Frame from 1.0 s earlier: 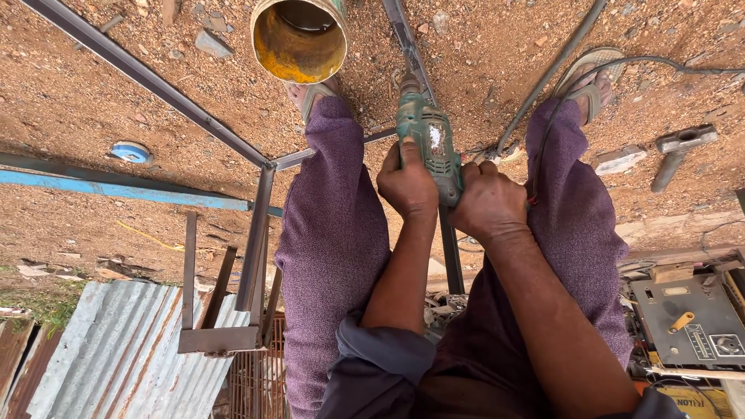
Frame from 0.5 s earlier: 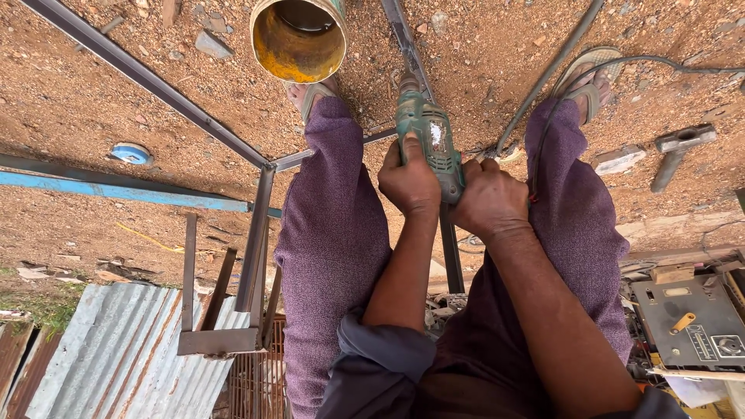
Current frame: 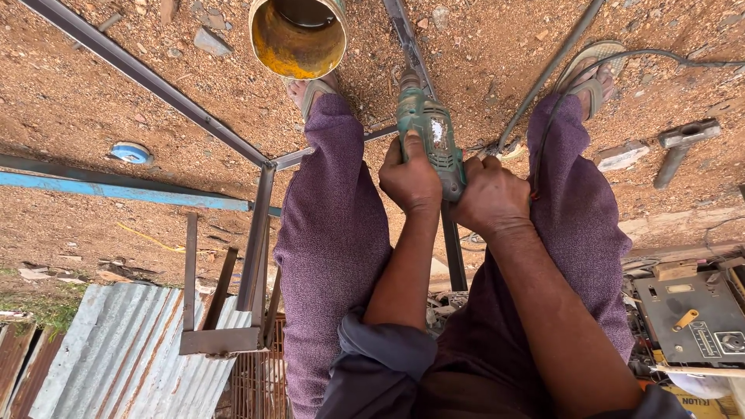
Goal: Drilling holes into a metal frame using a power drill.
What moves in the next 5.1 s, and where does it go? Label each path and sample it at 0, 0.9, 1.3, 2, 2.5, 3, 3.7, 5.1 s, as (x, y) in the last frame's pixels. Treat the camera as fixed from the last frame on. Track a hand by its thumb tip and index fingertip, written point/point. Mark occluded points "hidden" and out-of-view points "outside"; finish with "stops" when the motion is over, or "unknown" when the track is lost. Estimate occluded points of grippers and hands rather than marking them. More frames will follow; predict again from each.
green corded power drill: (431, 137) (418, 136) (436, 162) (381, 195) (315, 120) (393, 214) (431, 200) (423, 184)
left hand: (411, 135)/(411, 131) (405, 130)/(403, 131) (432, 168)/(414, 152) (333, 184)/(346, 149) (250, 157)/(281, 137) (332, 175)/(352, 159) (407, 179)/(392, 188) (378, 177)/(345, 165)
right hand: (444, 205)/(476, 170) (434, 201)/(461, 160) (451, 226)/(472, 188) (414, 255)/(429, 211) (352, 192)/(361, 151) (450, 213)/(450, 180) (475, 179)/(475, 168) (481, 172)/(475, 160)

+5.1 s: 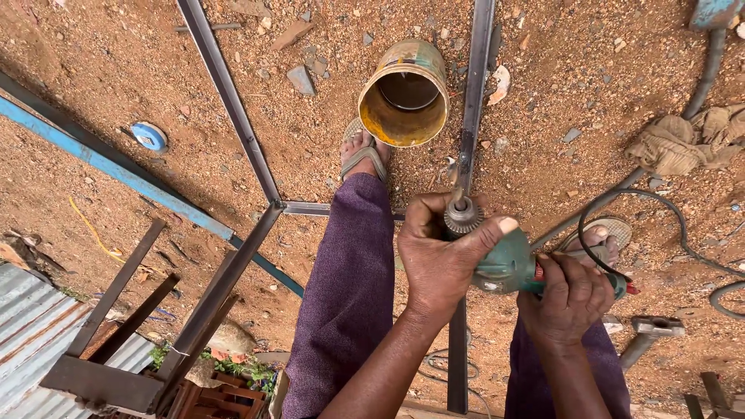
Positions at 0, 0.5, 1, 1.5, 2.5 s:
green corded power drill: (503, 258) (531, 271) (522, 267) (518, 265) (498, 252)
left hand: (506, 227)/(464, 207) (501, 278)/(515, 229) (496, 277)/(513, 230) (495, 263)/(513, 221) (489, 232)/(481, 200)
right hand: (535, 274)/(544, 258) (533, 269)/(561, 265) (518, 270)/(550, 259) (527, 267)/(550, 261) (532, 272)/(540, 254)

